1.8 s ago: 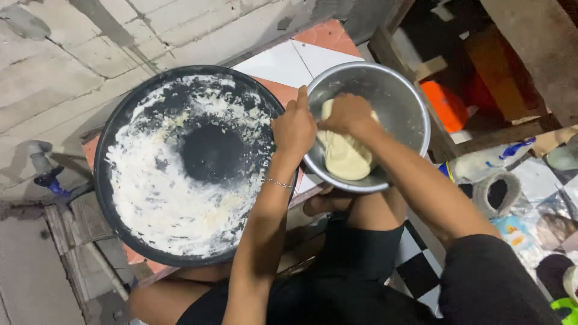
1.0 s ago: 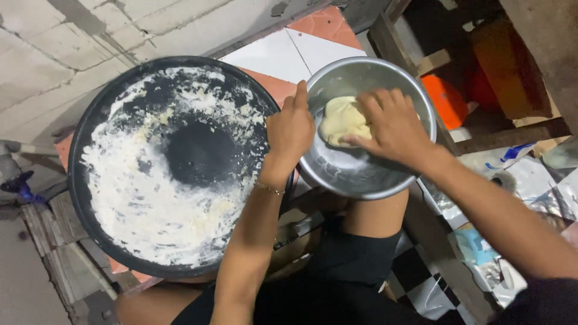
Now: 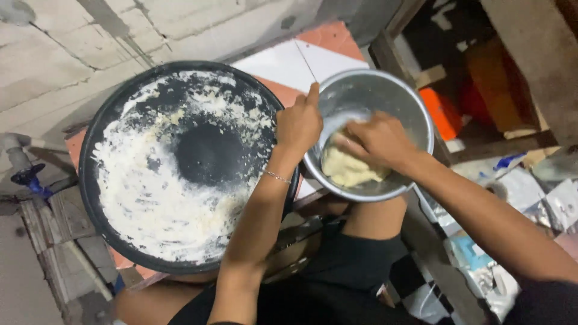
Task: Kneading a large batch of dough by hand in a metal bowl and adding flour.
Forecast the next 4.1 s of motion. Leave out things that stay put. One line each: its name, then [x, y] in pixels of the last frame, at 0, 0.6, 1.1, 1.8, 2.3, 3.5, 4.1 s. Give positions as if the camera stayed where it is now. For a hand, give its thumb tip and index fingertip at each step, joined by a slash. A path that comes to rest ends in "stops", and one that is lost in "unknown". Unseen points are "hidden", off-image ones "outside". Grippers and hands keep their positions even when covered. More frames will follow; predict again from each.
pale dough lump: [354, 158] [354, 138] [360, 152] [369, 149] [364, 138] [368, 157] [358, 155]
right hand: [339, 143]/[353, 137] [312, 129]/[328, 127] [321, 145]/[332, 135] [351, 156]/[362, 147] [344, 142]/[344, 128] [365, 155]/[357, 130] [340, 150]/[341, 144]

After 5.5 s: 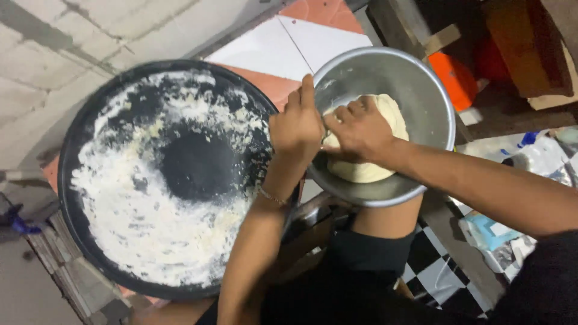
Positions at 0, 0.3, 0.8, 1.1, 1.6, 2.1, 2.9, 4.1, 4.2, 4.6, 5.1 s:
pale dough lump: [366, 139] [365, 137] [361, 154] [365, 138] [369, 152] [367, 138] [361, 136] [352, 151] [353, 142] [353, 123] [341, 139]
right hand: [318, 148]/[331, 122] [322, 124]/[332, 126] [348, 138]/[364, 107] [328, 161]/[322, 120] [342, 155]/[332, 128] [345, 151]/[348, 139] [352, 120]/[368, 94] [345, 146]/[344, 129] [336, 148]/[336, 135] [314, 131]/[318, 121] [355, 106]/[357, 85]

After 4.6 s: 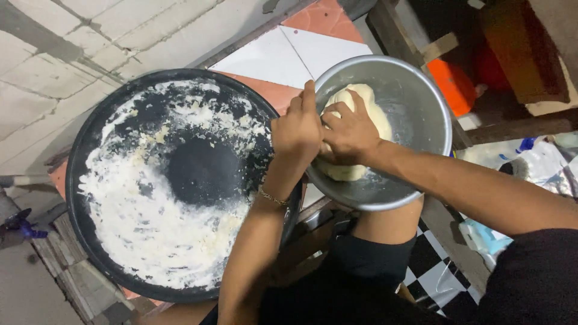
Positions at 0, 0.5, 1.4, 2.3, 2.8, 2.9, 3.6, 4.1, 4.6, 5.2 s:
pale dough lump: [354, 132] [343, 148] [384, 166] [366, 132] [355, 149] [355, 140] [378, 172] [372, 147] [363, 127] [357, 151]
left hand: [308, 113]/[305, 82] [313, 114]/[309, 84] [308, 118]/[305, 89] [302, 109]/[308, 83] [309, 119]/[306, 87] [311, 119]/[306, 87] [307, 115]/[305, 86] [309, 112]/[310, 81] [308, 100]/[310, 70] [323, 107]/[315, 103]
right hand: [316, 140]/[321, 129] [356, 116]/[357, 96] [399, 158]/[377, 135] [346, 163]/[338, 146] [335, 131]/[337, 130] [366, 103]/[389, 88] [373, 163]/[356, 141] [352, 169]/[354, 148] [317, 133]/[328, 124] [333, 118]/[362, 133]

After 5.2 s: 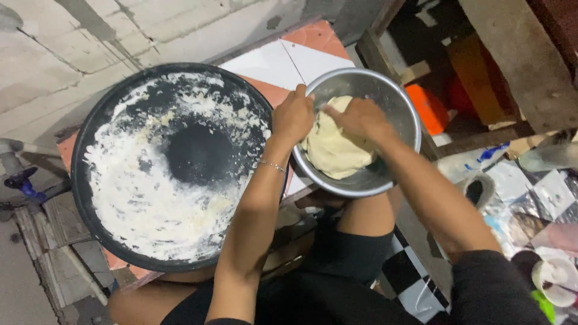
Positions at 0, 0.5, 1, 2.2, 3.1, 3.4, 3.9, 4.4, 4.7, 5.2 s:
pale dough lump: [339, 140] [354, 143] [355, 131] [356, 120] [352, 130] [350, 133] [348, 144] [353, 129] [354, 125] [345, 134]
steel mixing bowl: [356, 132] [354, 126] [354, 120] [356, 119] [357, 123] [358, 122] [358, 124] [355, 118] [357, 122] [358, 127]
left hand: [311, 97]/[305, 94] [306, 91]/[300, 90] [307, 85]/[302, 85] [312, 84]/[304, 80] [314, 84]/[307, 86] [314, 83]/[308, 85] [311, 86]/[305, 88] [312, 82]/[304, 83] [310, 90]/[302, 86] [307, 99]/[297, 97]
right hand: [320, 108]/[344, 127] [346, 148]/[330, 128] [324, 151]/[326, 144] [331, 166]/[338, 149] [331, 109]/[359, 91] [328, 112]/[348, 107] [324, 137]/[336, 123] [309, 148]/[311, 138] [317, 128]/[312, 124] [338, 101]/[371, 119]

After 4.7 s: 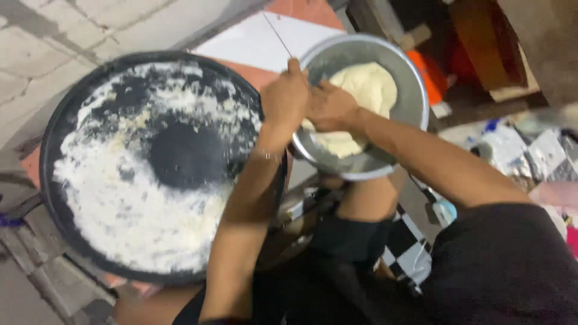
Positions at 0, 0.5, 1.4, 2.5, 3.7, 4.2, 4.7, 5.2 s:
pale dough lump: [354, 108] [345, 121] [333, 148] [334, 119] [324, 138] [329, 134] [326, 141] [328, 137]
steel mixing bowl: [358, 107] [359, 113] [351, 116] [348, 120] [348, 118] [339, 111] [347, 119] [346, 118]
left hand: [303, 73]/[293, 68] [301, 87]/[288, 83] [303, 68]/[296, 72] [300, 78]/[291, 79] [291, 79]/[286, 84] [291, 76]/[283, 84] [288, 81]/[282, 85] [288, 84]/[281, 85]
right hand: [312, 115]/[307, 111] [336, 85]/[373, 102] [328, 161]/[343, 140] [295, 134]/[295, 110] [320, 100]/[318, 103] [300, 108]/[309, 107] [309, 96]/[302, 113] [296, 129]/[298, 124]

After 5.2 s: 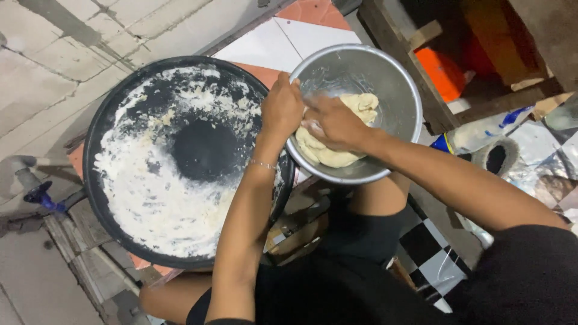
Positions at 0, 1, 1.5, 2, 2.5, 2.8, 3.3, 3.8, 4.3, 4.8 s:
pale dough lump: [336, 131] [335, 127] [335, 133] [332, 136] [334, 140] [338, 141] [346, 148] [345, 137] [358, 127] [338, 123]
steel mixing bowl: [353, 113] [354, 114] [354, 115] [354, 116] [353, 117] [354, 116] [354, 115] [351, 112] [333, 100] [351, 109]
left hand: [297, 81]/[291, 84] [295, 83]/[290, 90] [293, 89]/[289, 92] [293, 90]/[288, 94] [293, 91]/[288, 96] [294, 90]/[289, 95] [294, 88]/[288, 93] [297, 82]/[292, 81] stops
right hand: [305, 124]/[307, 120] [330, 88]/[357, 86] [328, 103]/[337, 109] [306, 109]/[324, 96] [310, 114]/[320, 108] [310, 97]/[324, 114] [315, 106]/[342, 137] [331, 142]/[332, 130] [336, 135]/[331, 126] [312, 111]/[313, 105]

